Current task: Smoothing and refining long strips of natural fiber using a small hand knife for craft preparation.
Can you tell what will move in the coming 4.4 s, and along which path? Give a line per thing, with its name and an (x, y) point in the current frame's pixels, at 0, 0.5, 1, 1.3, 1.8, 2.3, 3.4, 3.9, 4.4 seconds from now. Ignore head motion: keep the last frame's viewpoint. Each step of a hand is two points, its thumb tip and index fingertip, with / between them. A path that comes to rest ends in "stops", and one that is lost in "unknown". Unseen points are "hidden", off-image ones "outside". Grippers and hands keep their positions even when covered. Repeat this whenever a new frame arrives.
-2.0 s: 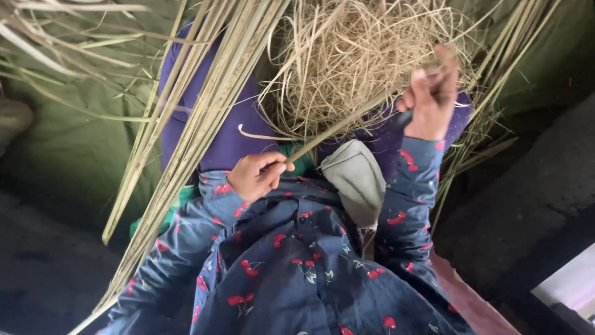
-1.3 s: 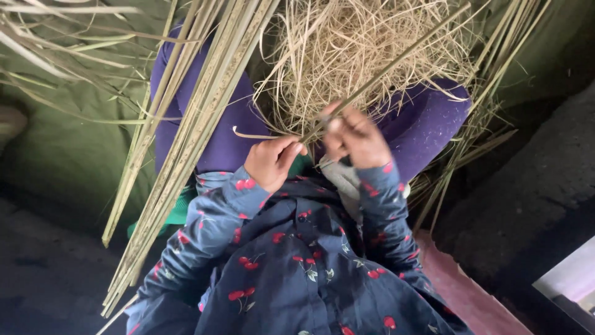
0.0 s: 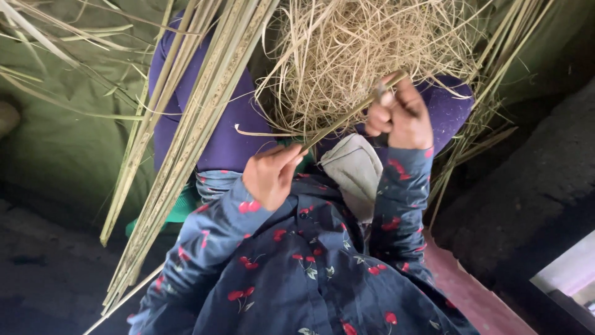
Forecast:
small dark-handled knife: (384, 104) (316, 144) (428, 112) (393, 136) hidden hidden (343, 105) (332, 120) (310, 132)
long natural fiber strip: (256, 186) (262, 174) (261, 181) (242, 198) (254, 162) (551, 209) (352, 32) (329, 62) (333, 62)
left hand: (301, 152)/(306, 149) (298, 143)/(302, 137) (285, 165)/(289, 164) (343, 139)/(346, 141) (438, 97)/(434, 90) (350, 144)/(359, 137) (307, 125)/(315, 133) (301, 113)/(307, 109) (287, 119)/(294, 120)
right hand: (387, 94)/(383, 83) (316, 137)/(306, 123) (445, 81)/(440, 59) (357, 143)/(354, 121) (443, 81)/(446, 76) (470, 68)/(468, 72) (329, 88)/(334, 76) (330, 103)/(324, 95) (302, 117)/(289, 102)

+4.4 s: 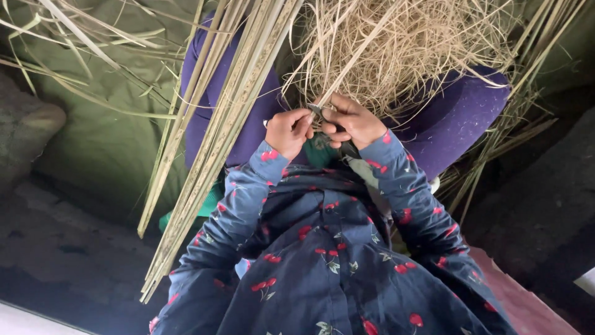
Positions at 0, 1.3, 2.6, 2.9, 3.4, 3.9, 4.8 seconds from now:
small dark-handled knife: (333, 128) (350, 113) (402, 101) (355, 125) (421, 98) (389, 114) (406, 116)
long natural fiber strip: (355, 58) (361, 75) (348, 102) (358, 100) (346, 125) (358, 109) (316, 132)
left hand: (309, 117)/(315, 117) (265, 146)/(272, 139) (294, 140)/(297, 141) (340, 110)/(341, 111) (318, 144)/(311, 154) (354, 111)/(353, 118) (321, 135)/(318, 133)
right hand: (325, 114)/(312, 99) (353, 87)/(349, 77) (415, 78)/(416, 70) (352, 111)/(354, 113) (426, 83)/(429, 81) (391, 96)/(391, 101) (411, 97)/(410, 90)

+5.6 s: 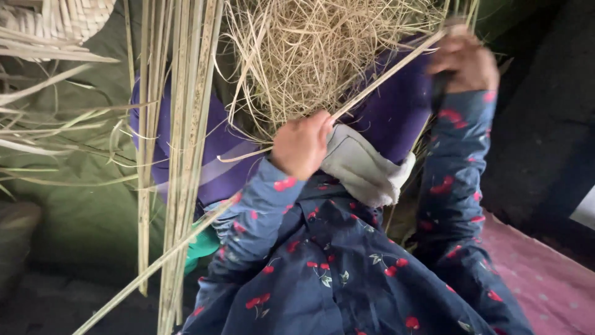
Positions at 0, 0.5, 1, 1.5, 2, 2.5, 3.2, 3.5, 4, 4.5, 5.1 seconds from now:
small dark-handled knife: (444, 67) (341, 136) (321, 136) (301, 138) (302, 136) (316, 127) (320, 129) (358, 97) (346, 106) (342, 116) (355, 111)
long natural fiber strip: (256, 184) (243, 153) (266, 114) (309, 104) (309, 105) (310, 109) (316, 111) (319, 116) (310, 120) (306, 134) (280, 155)
left hand: (328, 121)/(324, 131) (351, 38)/(351, 20) (255, 133)/(253, 122) (293, 133)/(289, 142) (287, 132)/(287, 138) (293, 139)/(287, 147) (288, 141)/(282, 154) (278, 163)/(273, 173) (280, 156)/(278, 152) (303, 139)/(296, 146) (288, 158)/(283, 152)
right hand: (460, 42)/(448, 28) (337, 130)/(331, 124) (323, 122)/(312, 114) (296, 129)/(287, 129) (299, 132)/(295, 122) (308, 112)/(301, 100) (316, 122)/(310, 112) (358, 96)/(351, 76) (346, 102)/(351, 93) (343, 111)/(337, 100) (355, 91)/(351, 82)

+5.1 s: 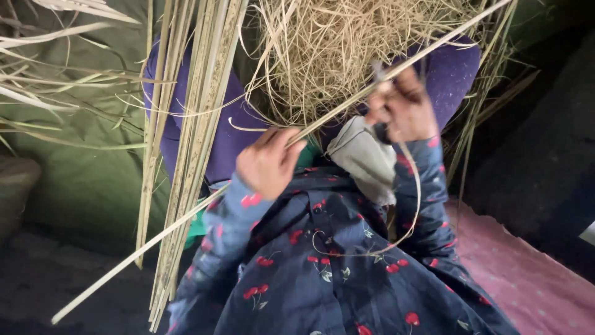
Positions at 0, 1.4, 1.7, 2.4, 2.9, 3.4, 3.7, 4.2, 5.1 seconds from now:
small dark-handled knife: (380, 100) (398, 100) (400, 97) (442, 93) (405, 80) (381, 98) (397, 78) (351, 127) (374, 106)
long natural fiber strip: (297, 137) (292, 141) (271, 153) (249, 159) (274, 132) (305, 128) (316, 119) (330, 100) (297, 129)
left hand: (305, 141)/(300, 134) (345, 116)/(337, 112) (363, 107)/(354, 112) (313, 125)/(312, 128) (365, 101)/(367, 91) (310, 128)/(311, 129) (306, 126)/(307, 124) (319, 111)/(312, 118) (276, 147)/(276, 146)
right hand: (383, 79)/(381, 69) (396, 93)/(400, 80) (401, 89)/(401, 78) (447, 70)/(441, 51) (425, 57)/(397, 54) (390, 61)/(385, 52) (391, 66)/(388, 59) (355, 107)/(351, 100) (372, 79)/(366, 68)

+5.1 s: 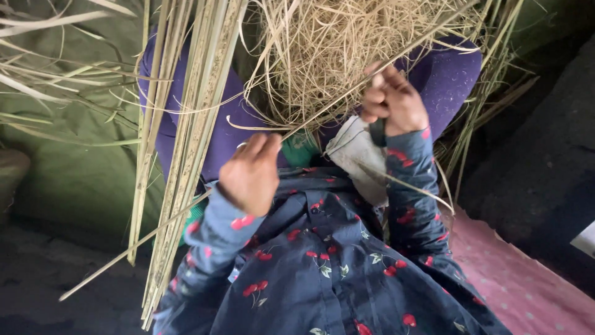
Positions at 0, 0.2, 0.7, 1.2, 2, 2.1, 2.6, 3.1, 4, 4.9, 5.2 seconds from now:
small dark-handled knife: (376, 107) (374, 103) (346, 120) (391, 101) (386, 115) (385, 114) (366, 129) (375, 116) (354, 132) (369, 125) (380, 118)
long natural fiber strip: (297, 128) (296, 123) (297, 131) (303, 135) (287, 157) (282, 165) (288, 156) (283, 165) (273, 165) (300, 137) (282, 154)
left hand: (275, 146)/(275, 145) (271, 142)/(267, 147) (323, 114)/(324, 111) (302, 133)/(299, 133) (321, 142)/(323, 136) (318, 146)/(320, 140) (323, 139)/(324, 133) (315, 150)/(316, 144) (306, 148)/(307, 144) (357, 103)/(361, 114) (341, 112)/(346, 128)
right hand: (375, 80)/(369, 68) (375, 77)/(369, 66) (343, 106)/(338, 92) (393, 85)/(388, 75) (386, 103)/(382, 85) (385, 101)/(384, 83) (365, 120)/(356, 95) (375, 115)/(373, 87) (349, 121)/(345, 106) (369, 113)/(368, 97) (380, 102)/(380, 86)

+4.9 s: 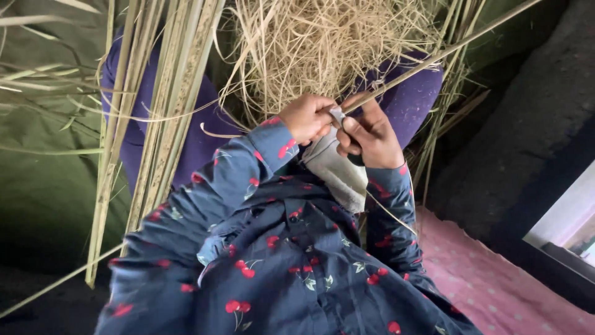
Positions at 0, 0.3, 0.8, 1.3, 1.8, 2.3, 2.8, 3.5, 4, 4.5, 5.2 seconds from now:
small dark-handled knife: (346, 132) (357, 125) (389, 113) (341, 132) (393, 115) (362, 131) (456, 101) (420, 107) (406, 98) (370, 91) (316, 145)
long natural fiber strip: (279, 144) (261, 162) (257, 168) (266, 157) (257, 170) (251, 182) (256, 180) (288, 144) (310, 124) (327, 100) (316, 116)
left hand: (333, 111)/(338, 122) (319, 120)/(324, 135) (308, 135)/(313, 147) (329, 113)/(335, 113) (306, 144)/(313, 148) (328, 125)/(330, 138) (329, 134)/(326, 153) (302, 144)/(301, 140) (302, 132)/(307, 128) (257, 164)/(263, 146) (307, 129)/(303, 133)
right hand: (346, 121)/(344, 105) (356, 111)/(356, 95) (395, 95)/(398, 80) (338, 117)/(336, 102) (398, 97)/(399, 83) (363, 114)/(361, 102) (467, 85)/(481, 70) (446, 77)/(439, 68) (422, 65)/(426, 55) (380, 59)/(374, 53) (313, 129)/(307, 113)

